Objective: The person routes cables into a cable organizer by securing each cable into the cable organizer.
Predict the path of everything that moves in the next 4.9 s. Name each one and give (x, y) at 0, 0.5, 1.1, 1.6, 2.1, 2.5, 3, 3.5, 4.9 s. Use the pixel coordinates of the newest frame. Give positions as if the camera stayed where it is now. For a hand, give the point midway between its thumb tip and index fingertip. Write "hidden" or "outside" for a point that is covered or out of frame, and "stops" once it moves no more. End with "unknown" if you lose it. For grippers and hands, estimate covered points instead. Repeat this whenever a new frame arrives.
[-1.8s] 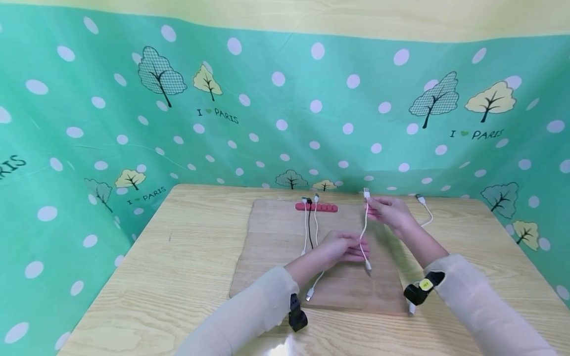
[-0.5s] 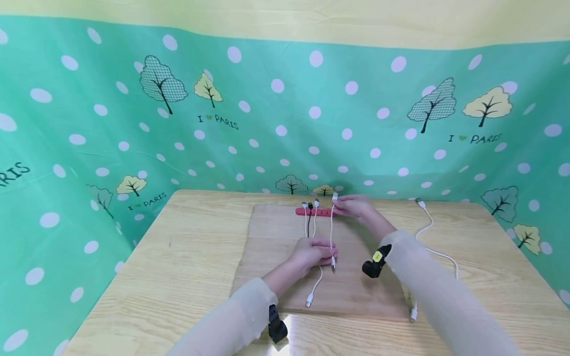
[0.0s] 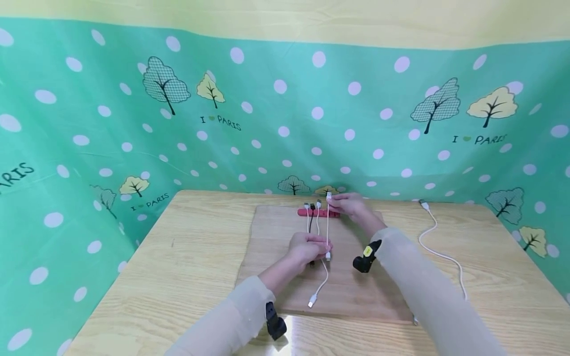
left hand: (328, 247) (329, 240) (326, 252) (321, 253) (322, 253) (323, 256) (321, 251) (325, 240) (350, 239)
right hand: (327, 201) (325, 198) (323, 202) (321, 205) (320, 205) (322, 205) (331, 201) (347, 202) (420, 202)

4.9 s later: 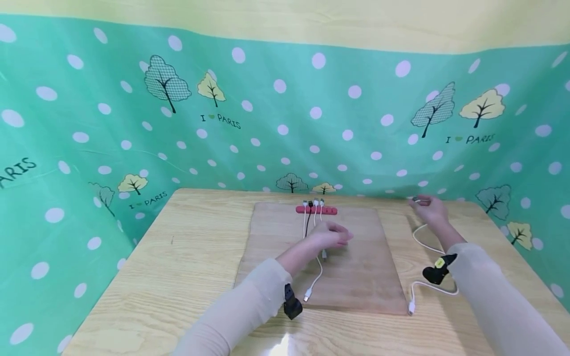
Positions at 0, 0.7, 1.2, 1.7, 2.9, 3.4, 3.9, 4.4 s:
long white USB cable: (438, 251) (440, 252) (435, 251) (432, 251) hidden (430, 255) (428, 253) (421, 258)
left hand: (348, 235) (358, 246) (359, 243) (362, 242) (369, 245) stops
right hand: (414, 199) (425, 207) (426, 210) (424, 215) unknown

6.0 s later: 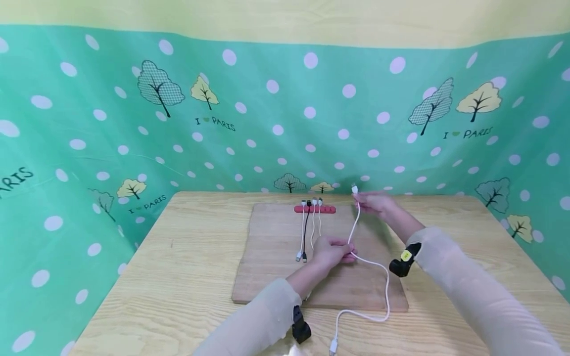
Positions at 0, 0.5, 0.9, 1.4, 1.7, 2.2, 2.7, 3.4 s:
long white USB cable: (384, 267) (379, 270) (375, 268) (368, 266) (365, 264) (361, 266) (359, 268) (355, 271)
left hand: (351, 248) (346, 249) (343, 247) (335, 245) (334, 245) (330, 245) (327, 247) (329, 250)
right hand: (352, 197) (348, 196) (344, 195) (333, 195) (330, 196) (329, 195) (325, 199) (323, 202)

